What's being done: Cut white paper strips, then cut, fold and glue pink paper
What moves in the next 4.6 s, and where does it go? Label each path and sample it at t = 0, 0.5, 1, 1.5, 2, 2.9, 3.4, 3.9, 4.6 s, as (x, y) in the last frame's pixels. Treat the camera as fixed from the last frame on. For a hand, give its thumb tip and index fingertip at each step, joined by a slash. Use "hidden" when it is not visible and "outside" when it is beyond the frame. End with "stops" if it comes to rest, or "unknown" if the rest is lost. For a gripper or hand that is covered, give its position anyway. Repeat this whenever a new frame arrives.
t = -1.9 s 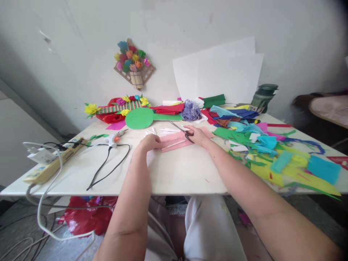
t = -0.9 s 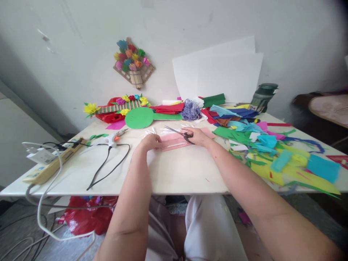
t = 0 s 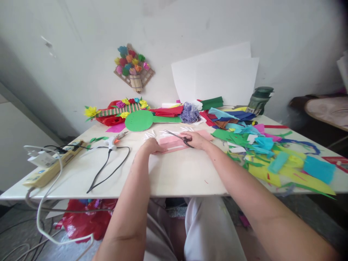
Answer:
black-handled scissors: (182, 138) (181, 138) (182, 139) (182, 138) (195, 131) (189, 139) (185, 135) stops
folded pink paper sheet: (173, 143) (173, 143) (172, 143) (173, 141) (174, 133) (173, 127) (172, 131) (169, 130) (168, 131)
thin white paper stick: (174, 148) (174, 148) (174, 148) (175, 147) (174, 138) (166, 127) (170, 130) stops
left hand: (166, 152)/(158, 151) (167, 150)/(161, 148) (168, 147)/(161, 145) (168, 148)/(163, 146) (166, 139)/(158, 137) (158, 134)/(160, 130) (162, 136)/(164, 133) stops
right hand: (183, 142)/(180, 135) (183, 143)/(180, 135) (183, 143)/(180, 135) (183, 143)/(179, 135) (189, 132)/(191, 125) (190, 134)/(188, 145) (187, 126)/(182, 138) (186, 126)/(182, 136) (184, 125)/(181, 135)

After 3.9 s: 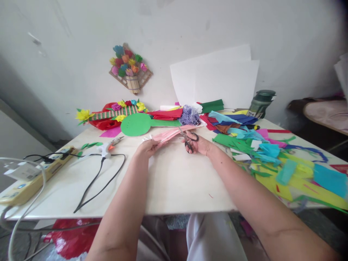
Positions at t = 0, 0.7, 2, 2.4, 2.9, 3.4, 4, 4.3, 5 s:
folded pink paper sheet: (169, 136) (168, 136) (166, 135) (166, 135) (168, 126) (163, 134) (164, 136) (163, 136) (163, 139)
thin white paper stick: (170, 136) (170, 137) (169, 137) (170, 137) (173, 146) (175, 152) stops
left hand: (160, 142)/(162, 138) (161, 142)/(161, 138) (159, 142)/(159, 138) (159, 142)/(161, 137) (165, 145)/(162, 142) (155, 131)/(156, 129) (161, 136)/(161, 130) (160, 136)/(160, 130) (154, 133)/(159, 131)
right hand: (187, 131)/(182, 142) (185, 131)/(182, 141) (184, 136)/(183, 142) (184, 134)/(183, 140) (186, 134)/(187, 137) (183, 140)/(182, 142) (184, 139)/(184, 146) (182, 140)/(181, 144) (183, 143)/(180, 139)

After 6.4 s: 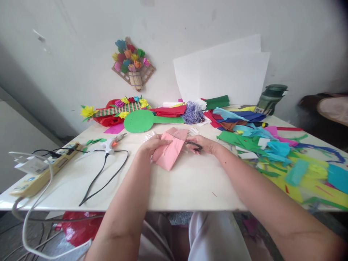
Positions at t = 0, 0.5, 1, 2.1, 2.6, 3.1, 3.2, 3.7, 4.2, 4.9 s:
black-handled scissors: (190, 144) (187, 144) (187, 144) (187, 143) (187, 142) (185, 142) (185, 142) (185, 142) (185, 140) (215, 124)
pink paper offcut strip: (179, 133) (179, 133) (179, 133) (179, 133) (179, 133) (179, 133) (179, 133) (179, 133) (179, 133) (197, 130)
left hand: (172, 143)/(174, 140) (170, 143)/(172, 140) (172, 144)/(174, 141) (171, 140)/(174, 139) (174, 142)/(177, 140) (174, 143)/(177, 139) (173, 143)/(177, 139) (176, 144)/(178, 142) (176, 145)/(178, 142) (170, 136)/(169, 135)
right hand: (185, 147)/(182, 146) (184, 146)/(179, 143) (182, 147)/(183, 144) (183, 146)/(182, 145) (182, 146)/(179, 146) (181, 146)/(177, 142) (181, 145)/(178, 143) (182, 146)/(177, 144) (181, 144)/(180, 143) (207, 124)/(211, 124)

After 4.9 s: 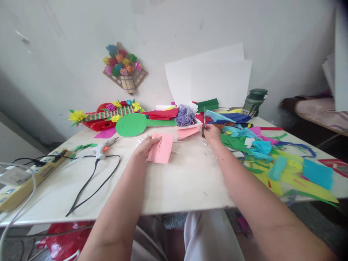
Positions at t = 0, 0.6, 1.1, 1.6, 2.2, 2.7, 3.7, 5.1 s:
black-handled scissors: (204, 126) (210, 129) (208, 133) (210, 136) (213, 140) stops
folded pink paper sheet: (160, 148) (161, 145) (162, 146) (163, 146) (163, 144) (168, 146) (169, 155) (174, 144)
pink paper offcut strip: (189, 132) (190, 134) (190, 134) (194, 119) (204, 119) (210, 124) stops
left hand: (162, 139)/(162, 138) (161, 136)/(160, 136) (162, 137)/(161, 136) (162, 136)/(160, 136) (162, 135)/(161, 135) (160, 132)/(162, 137) (163, 143)/(161, 145) (166, 147)/(161, 125)
right hand: (198, 126)/(202, 126) (209, 132)/(213, 131) (208, 134)/(207, 131) (203, 125)/(201, 126) (203, 127)/(208, 122) (167, 137)/(174, 143) (169, 141)/(170, 147) (179, 130)/(179, 130)

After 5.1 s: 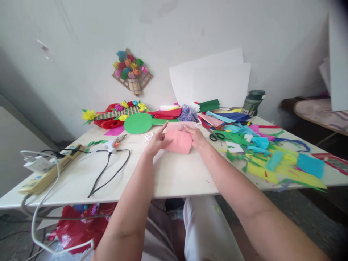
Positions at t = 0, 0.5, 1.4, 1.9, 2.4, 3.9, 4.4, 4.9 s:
folded pink paper sheet: (178, 138) (180, 140) (178, 147) (166, 144) (167, 156) stops
thin white paper stick: hidden (174, 135) hidden hidden hidden (174, 127) (173, 130) (173, 129)
left hand: (172, 141)/(167, 123) (173, 141)/(172, 136) (167, 131)/(165, 129) (156, 129)/(156, 128) (163, 139)/(164, 136) (166, 140)/(166, 135) (166, 133)/(163, 140) (168, 135)/(166, 141)
right hand: (183, 126)/(183, 126) (184, 127)/(184, 127) (180, 127)/(178, 126) (180, 128)/(177, 131) (179, 140)/(180, 140) (181, 133)/(182, 133) stops

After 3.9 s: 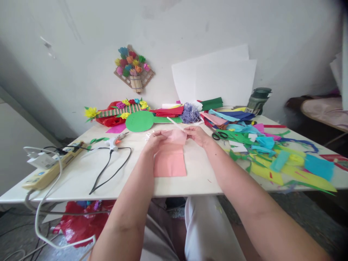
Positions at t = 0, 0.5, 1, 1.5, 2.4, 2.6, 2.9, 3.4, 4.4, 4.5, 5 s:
thin white paper stick: (176, 125) (174, 128) (174, 127) (175, 132) stops
right hand: (183, 131)/(183, 132) (182, 134)/(181, 132) (183, 132)/(182, 130) (181, 136)/(180, 134) (180, 135)/(179, 132) (186, 125)/(180, 130) (179, 136)/(182, 139) (179, 134)/(177, 133) (180, 135)/(177, 134) (180, 135)/(178, 134) (180, 133)/(178, 131)

